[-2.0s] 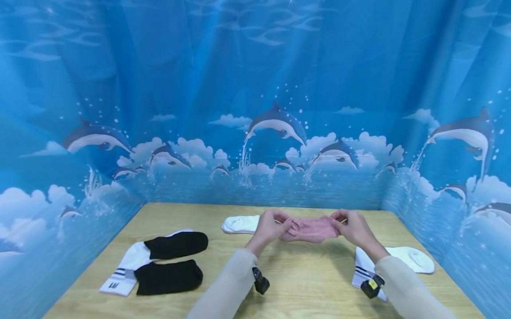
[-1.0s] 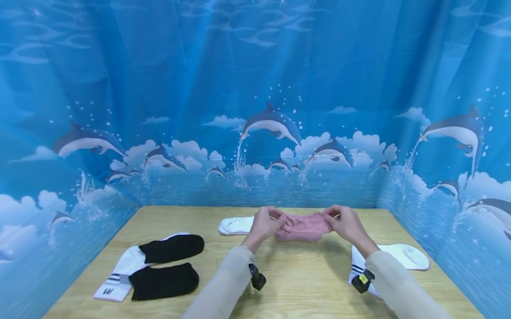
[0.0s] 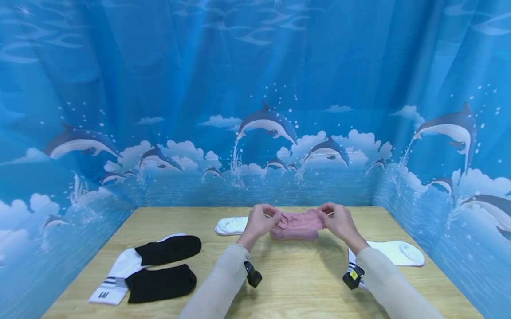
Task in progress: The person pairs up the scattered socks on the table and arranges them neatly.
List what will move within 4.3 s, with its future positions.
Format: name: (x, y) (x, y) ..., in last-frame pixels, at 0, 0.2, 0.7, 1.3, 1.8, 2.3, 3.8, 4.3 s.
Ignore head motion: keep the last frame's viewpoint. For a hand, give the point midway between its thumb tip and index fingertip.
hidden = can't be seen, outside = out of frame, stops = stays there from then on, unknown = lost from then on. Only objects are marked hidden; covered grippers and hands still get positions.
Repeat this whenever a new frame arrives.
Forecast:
right hand: (318, 213) (318, 212) (316, 210) (314, 211) (311, 212) (311, 217) (309, 218) (308, 221)

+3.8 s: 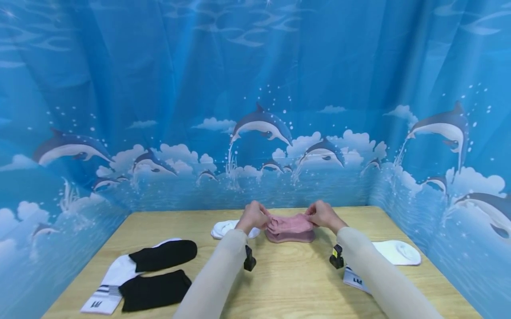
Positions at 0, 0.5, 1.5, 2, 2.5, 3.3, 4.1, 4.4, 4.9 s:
left hand: (270, 220) (272, 224) (278, 220) (282, 232) (281, 233) (282, 234) (280, 230) (280, 224) (263, 236)
right hand: (306, 219) (304, 222) (300, 221) (294, 232) (296, 234) (302, 236) (300, 233) (292, 220) (282, 223)

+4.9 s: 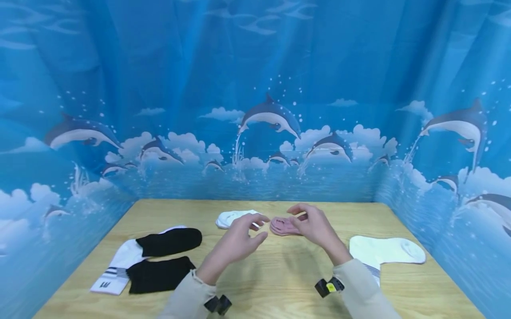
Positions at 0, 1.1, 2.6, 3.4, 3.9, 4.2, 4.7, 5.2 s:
left hand: (268, 229) (217, 218) (143, 230) (139, 238) unknown
right hand: (288, 217) (282, 217) (211, 230) (199, 235) (198, 239) (196, 240) (199, 241) (198, 236)

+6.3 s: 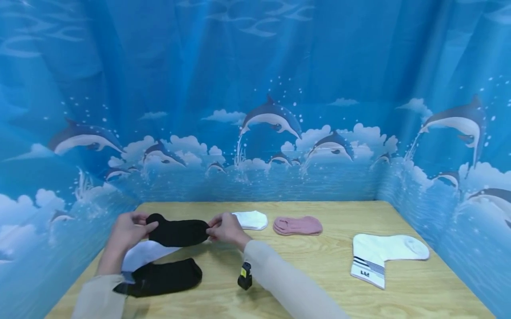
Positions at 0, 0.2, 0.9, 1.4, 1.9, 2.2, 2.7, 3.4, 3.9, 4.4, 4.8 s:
black ankle sock: (178, 232) (181, 232) (194, 237) (200, 237) (206, 238) (208, 238) (213, 237) (221, 236) (225, 236) (230, 238) (232, 238)
left hand: (151, 219) (155, 219) (169, 226) (175, 227) (181, 229) (184, 229) (190, 229) (198, 227) (204, 227) (209, 229) (212, 229)
right hand: (206, 231) (209, 229) (222, 234) (229, 234) (234, 234) (235, 232) (239, 230) (247, 230) (252, 231) (254, 232) (258, 232)

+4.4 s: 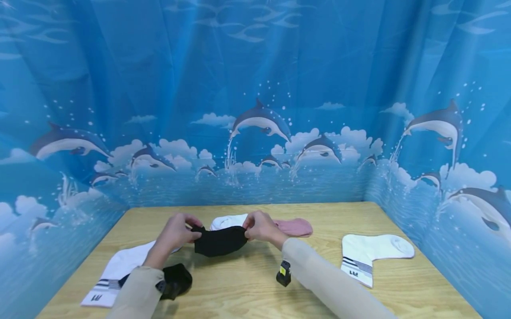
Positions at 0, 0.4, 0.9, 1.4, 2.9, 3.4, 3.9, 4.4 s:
black ankle sock: (220, 241) (223, 241) (225, 243) (227, 246) (229, 251) stops
left hand: (199, 233) (202, 233) (205, 235) (207, 237) (209, 242) stops
right hand: (245, 234) (248, 235) (250, 236) (253, 238) (256, 245) stops

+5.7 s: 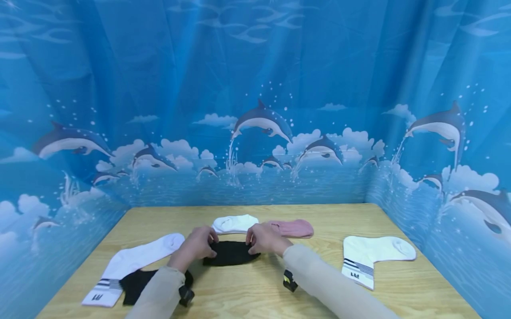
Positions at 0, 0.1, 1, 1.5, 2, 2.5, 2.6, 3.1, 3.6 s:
left hand: (215, 249) (216, 251) (213, 254) (211, 255) (209, 255) (204, 251) (201, 250) (180, 254) (156, 264)
right hand: (248, 250) (249, 251) (252, 253) (254, 254) (255, 254) (253, 251) (252, 248) (239, 249) (222, 256)

